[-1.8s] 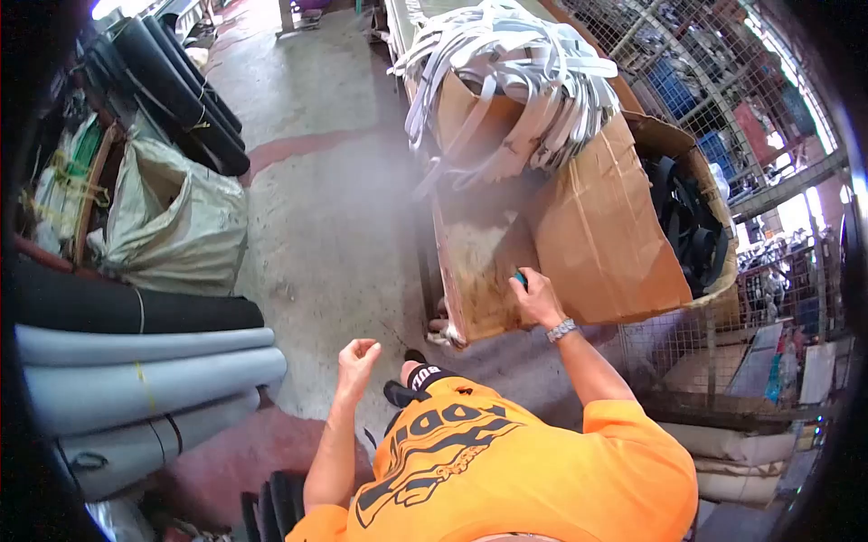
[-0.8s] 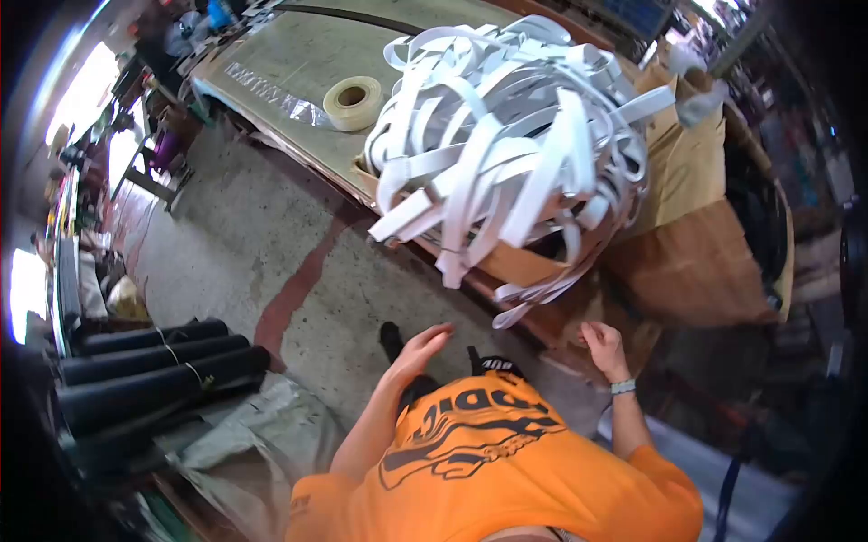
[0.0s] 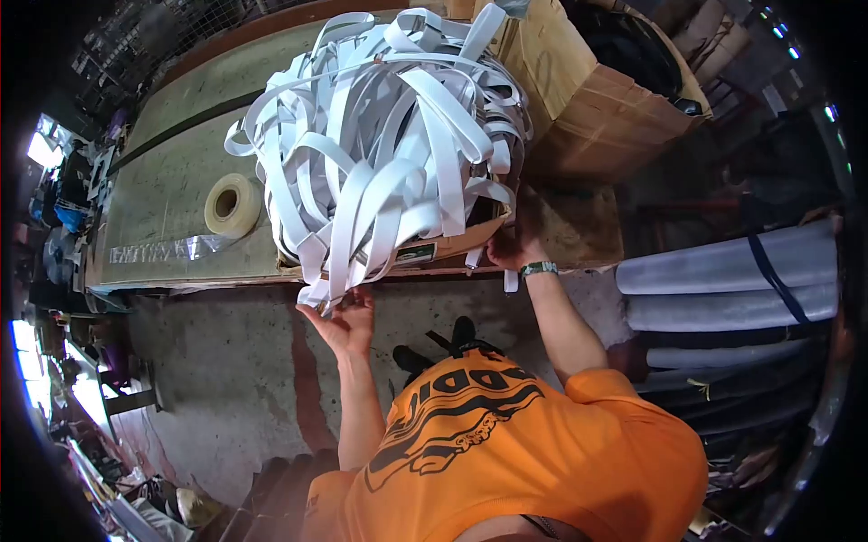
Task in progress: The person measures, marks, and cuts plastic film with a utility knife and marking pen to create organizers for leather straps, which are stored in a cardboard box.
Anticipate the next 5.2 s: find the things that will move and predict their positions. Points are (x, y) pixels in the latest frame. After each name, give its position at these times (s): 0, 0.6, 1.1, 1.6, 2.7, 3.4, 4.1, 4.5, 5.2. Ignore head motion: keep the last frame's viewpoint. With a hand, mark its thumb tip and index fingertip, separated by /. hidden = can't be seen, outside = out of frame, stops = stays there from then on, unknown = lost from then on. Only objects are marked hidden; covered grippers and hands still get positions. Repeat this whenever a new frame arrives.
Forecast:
pile of white straps with metal clips: (387, 142) (400, 130) (364, 120) (305, 129) (322, 106) (432, 117) (418, 112) (417, 103) (405, 72)
left hand: (298, 305)/(333, 281) (288, 193)/(281, 175) (384, 199)/(377, 173) (274, 216)/(298, 232) (302, 50)/(336, 22) (370, 162)/(392, 98) (367, 165)/(392, 88) (370, 159)/(395, 91) (369, 153)/(379, 106)
right hand: (521, 212)/(491, 224) (553, 165)/(550, 147) (365, 149)/(367, 125) (375, 150)/(352, 128) (370, 137)/(372, 108) (476, 171)/(480, 150) (554, 133)/(504, 107) (521, 93)/(490, 87) (444, 28)/(423, 23)

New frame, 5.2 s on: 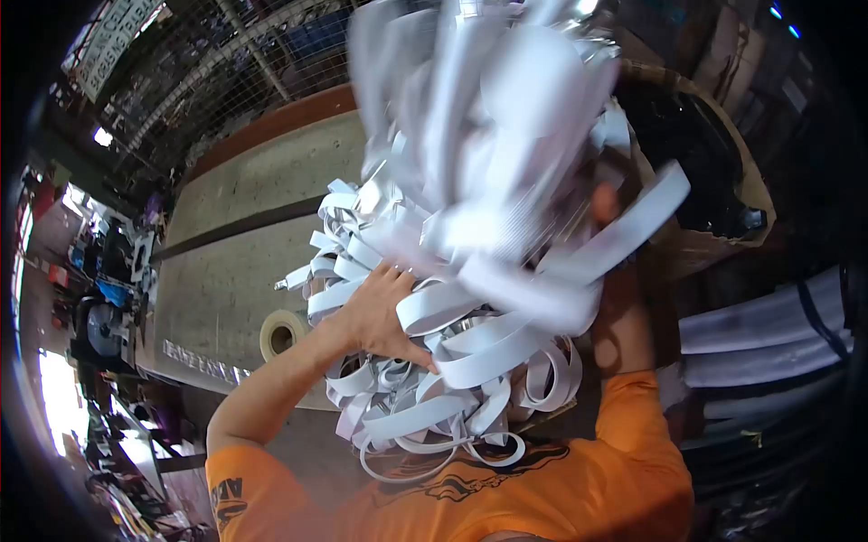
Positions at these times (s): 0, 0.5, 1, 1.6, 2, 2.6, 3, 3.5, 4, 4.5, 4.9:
pile of white straps with metal clips: (461, 271) (373, 323) (421, 302) (374, 258) (437, 302) (462, 293) (446, 282) (381, 252) (354, 295) (430, 267) (436, 283)
left hand: (433, 363)/(434, 289) (336, 389)/(368, 325) (332, 255)/(337, 259) (330, 106)/(374, 107) (453, 313)/(496, 247) (466, 354)/(483, 276) (456, 343)/(475, 268) (420, 306)/(466, 276) (290, 278)/(293, 228) (407, 266)/(424, 232) (413, 275)/(425, 248)
right hand: (511, 257)/(477, 218) (446, 353)/(409, 281) (433, 349)/(407, 282) (441, 346)/(415, 280) (463, 340)/(448, 306) (616, 258)/(585, 265) (552, 168)/(533, 185) (436, 205)/(396, 161) (387, 361)/(371, 281) (404, 363)/(416, 305) (403, 361)/(413, 317)

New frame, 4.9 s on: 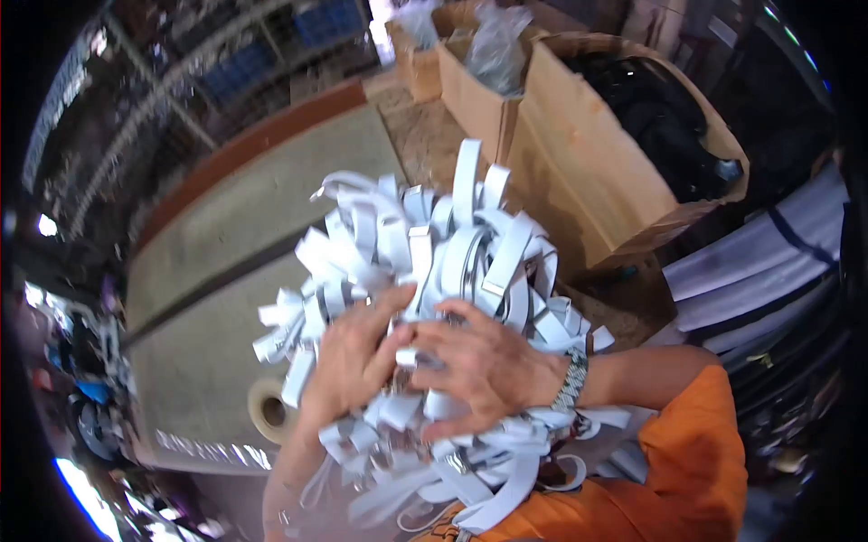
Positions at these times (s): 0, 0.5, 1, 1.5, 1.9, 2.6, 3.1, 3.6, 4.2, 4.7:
cardboard box with green label: hidden hidden (447, 522) (481, 419) (457, 411) (399, 358) (354, 185) (360, 212) (349, 216) (416, 198)
pile of white straps with metal clips: (434, 332) (366, 403) (411, 403) (420, 365) (438, 357) (368, 271) (334, 127) (378, 148) (376, 162) (458, 144)
left hand: (405, 330)/(408, 292) (384, 334)/(388, 297) (263, 333)/(261, 285) (333, 422)/(340, 412) (333, 438)/(339, 428) (290, 428)/(296, 420) (261, 236)/(262, 242) (308, 164)/(309, 167) (290, 196)/(294, 194) (442, 356)/(430, 337)
right hand: (426, 430)/(421, 378) (418, 425)/(399, 367) (449, 410)/(389, 278) (618, 276)/(596, 278) (551, 316)/(534, 324) (514, 231)/(499, 237) (473, 121)/(470, 129) (493, 132)/(492, 138) (483, 163)/(484, 165) (570, 322)/(569, 316)

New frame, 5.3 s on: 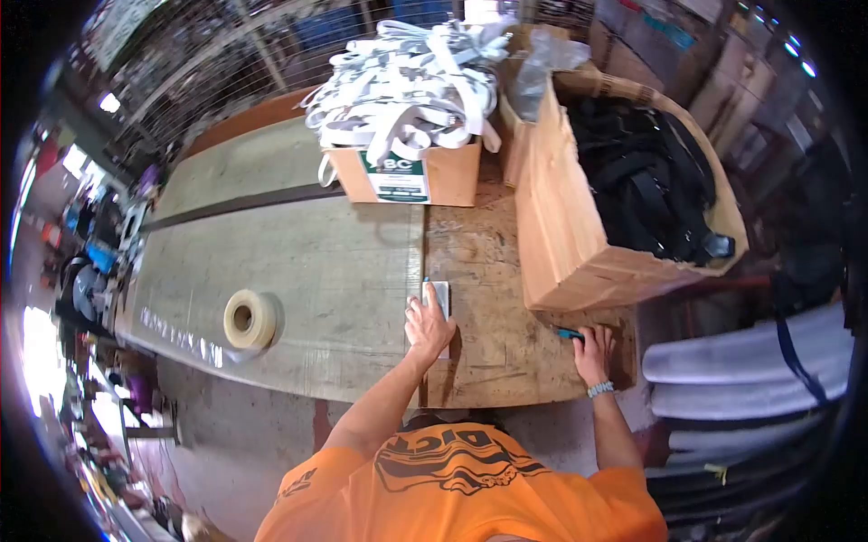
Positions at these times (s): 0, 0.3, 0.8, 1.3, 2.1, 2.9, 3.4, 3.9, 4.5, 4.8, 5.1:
teal utility knife: (568, 333) (558, 339) (440, 317) (436, 337) (446, 328) (438, 342) (438, 338) (435, 334) (431, 323) (435, 295) (435, 294)
left hand: (450, 319)/(424, 282) (447, 326)/(416, 300) (365, 358)/(349, 349) stops
right hand: (578, 342)/(584, 332) (559, 344)/(565, 341) (458, 323)/(445, 310) (456, 325)/(441, 321) (447, 324)/(462, 330) (441, 341)/(464, 337) (441, 334)/(464, 331) (441, 328)/(462, 330) (448, 322)/(435, 316) (448, 308)/(436, 304) (446, 303)/(436, 298)

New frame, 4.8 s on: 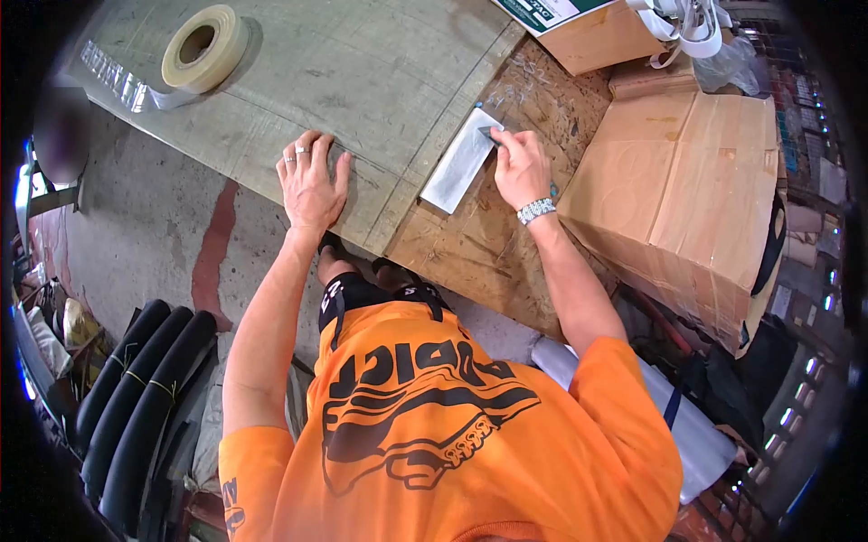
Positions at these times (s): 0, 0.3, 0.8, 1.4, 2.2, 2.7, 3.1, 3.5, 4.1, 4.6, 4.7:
teal utility knife: (494, 135) (493, 134) (493, 140) (474, 148) (473, 150) (451, 193) (486, 147) (469, 169) (459, 180) (472, 166) (470, 170)
left hand: (346, 156)/(330, 137) (345, 158)/(330, 139) (345, 156)/(330, 138) (344, 156)/(329, 138) (344, 158)/(326, 139) (302, 252)/(299, 251) (286, 246)/(284, 247) (270, 257)/(266, 265) (254, 292)/(257, 297) (234, 299)/(238, 301) (244, 298)/(246, 300)
right hand: (495, 160)/(484, 145) (495, 152)/(487, 137) (502, 155)/(491, 139) (468, 159)/(489, 174) (471, 154)/(492, 169) (453, 198)/(477, 211) (486, 149)/(500, 167) (476, 190)/(468, 168) (467, 192)/(455, 173) (465, 173)/(485, 190) (466, 168)/(486, 185)

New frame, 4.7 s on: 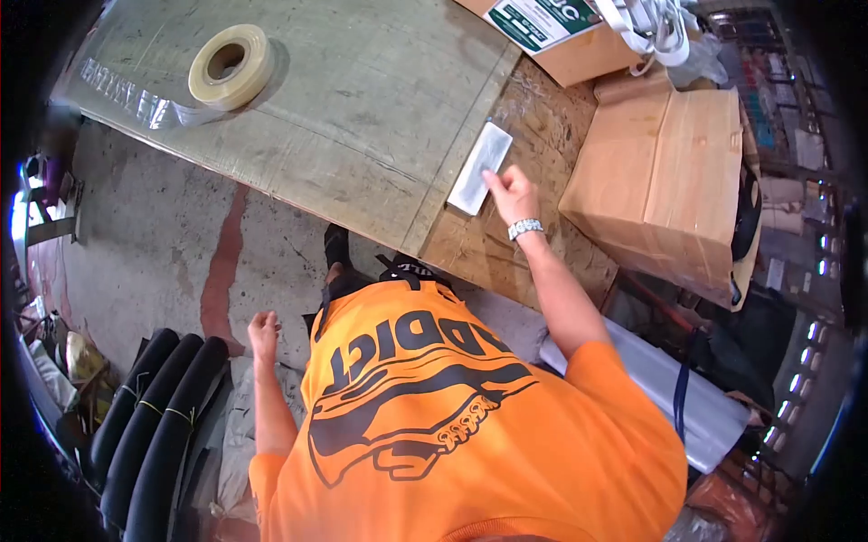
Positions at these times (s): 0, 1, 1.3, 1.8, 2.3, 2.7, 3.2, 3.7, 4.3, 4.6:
teal utility knife: (488, 176) (526, 278) (526, 282) (522, 279) (493, 169) (490, 192) (491, 189) (490, 156) (493, 149) (495, 164)
left hand: (272, 313)/(274, 315) (528, 269)/(528, 246) (528, 277)/(532, 258) (515, 277)/(529, 265) (355, 303)/(353, 301) (349, 380)/(352, 381) (340, 333)/(345, 335) (347, 352)/(351, 353) (336, 333)/(338, 339) (344, 349)/(346, 354)
right hand: (485, 175)/(502, 188) (512, 252)/(486, 245) (517, 270)/(481, 249) (518, 270)/(481, 251) (502, 177)/(489, 164) (493, 195)/(482, 186) (494, 193)/(480, 185) (487, 159)/(503, 173) (498, 164)/(495, 155) (507, 175)/(496, 156)

